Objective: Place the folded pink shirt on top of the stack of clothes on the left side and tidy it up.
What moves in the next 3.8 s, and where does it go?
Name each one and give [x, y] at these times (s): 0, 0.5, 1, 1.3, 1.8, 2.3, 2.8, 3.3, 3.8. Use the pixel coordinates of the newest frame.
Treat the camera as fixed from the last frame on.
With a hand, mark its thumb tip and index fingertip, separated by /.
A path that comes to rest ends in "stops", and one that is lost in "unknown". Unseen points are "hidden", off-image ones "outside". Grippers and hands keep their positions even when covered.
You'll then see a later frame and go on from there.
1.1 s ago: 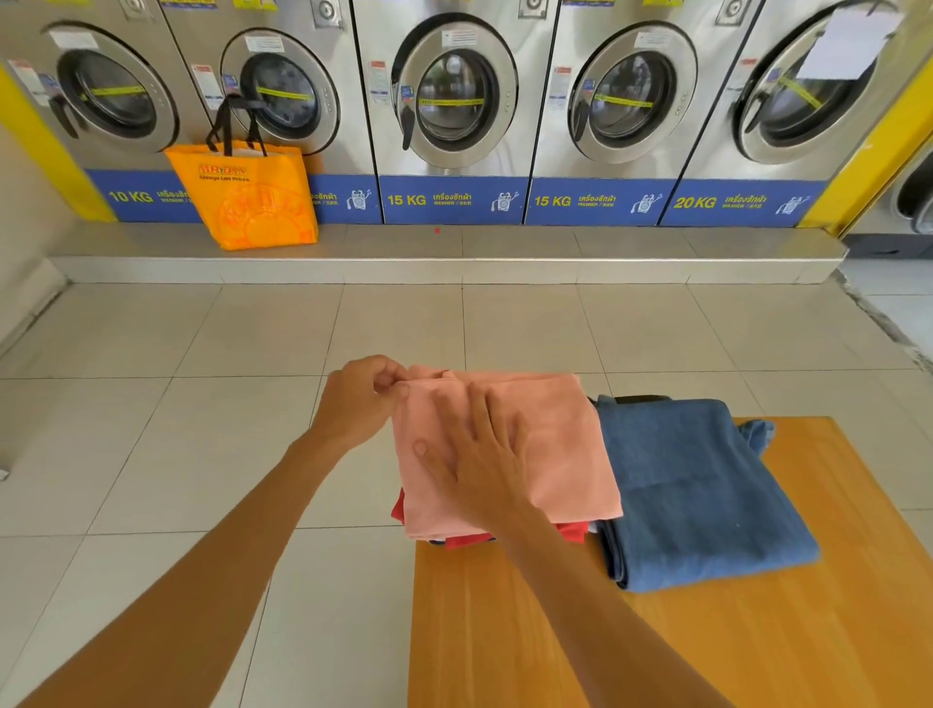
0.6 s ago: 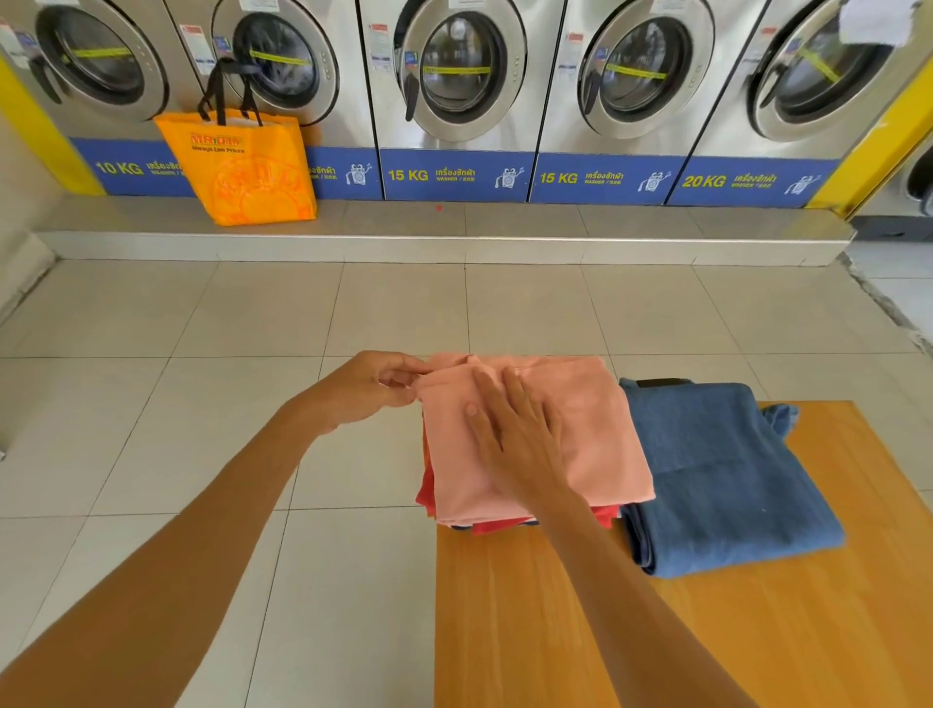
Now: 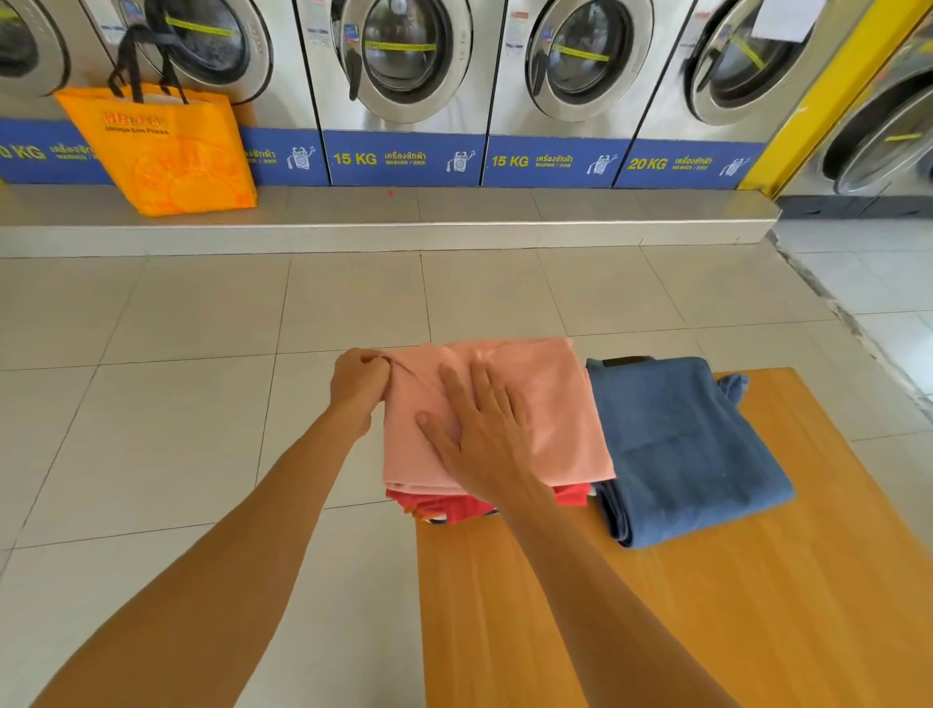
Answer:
folded pink shirt: [493, 415] [500, 416] [501, 412] [504, 415] [496, 420] [502, 408] [512, 403] [506, 407] [505, 413]
left hand: [382, 370]/[390, 369] [479, 430]/[450, 376] [487, 422]/[417, 375] [431, 396]/[396, 394] [446, 399]/[384, 375] [532, 421]/[500, 373] [501, 406]/[476, 364] [474, 401]/[449, 355] [443, 383]/[418, 349]
right hand: [427, 414]/[449, 365] [528, 362]/[541, 341] [453, 332]/[454, 336] [403, 350]/[416, 356] [447, 317]/[437, 317] [564, 322]/[557, 313] [587, 367]/[598, 394] [508, 395]/[506, 353] [507, 379]/[519, 344]

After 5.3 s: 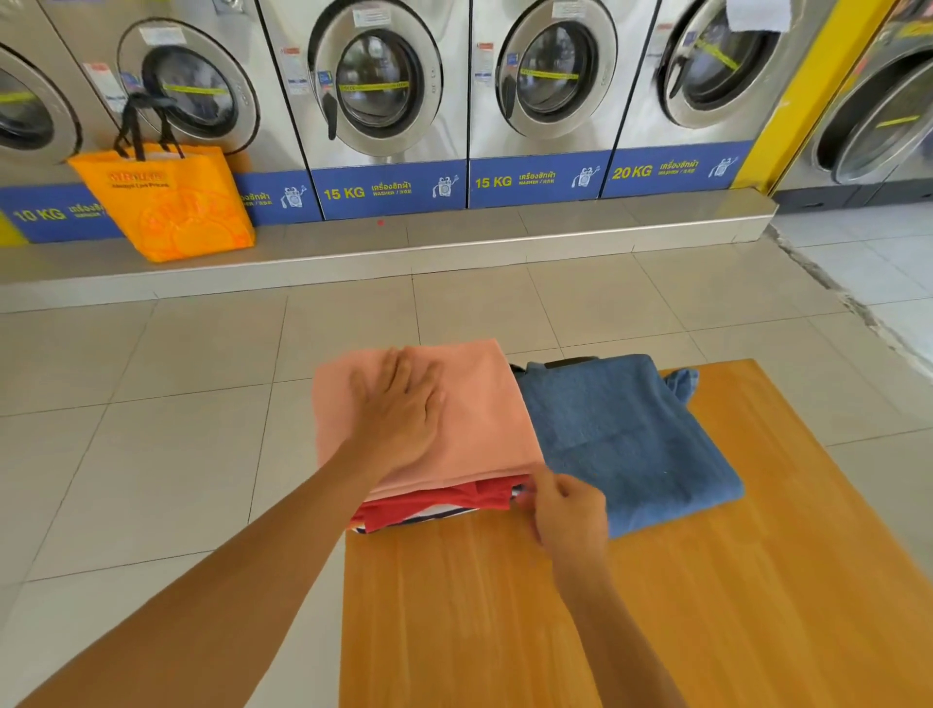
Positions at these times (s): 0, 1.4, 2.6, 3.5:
left hand: [438, 389]/[434, 356] [480, 348]/[474, 374] [363, 405]/[346, 369] [394, 394]/[386, 366]
right hand: [535, 470]/[525, 504] [519, 454]/[499, 482] [418, 389]/[415, 357] [421, 392]/[445, 359]

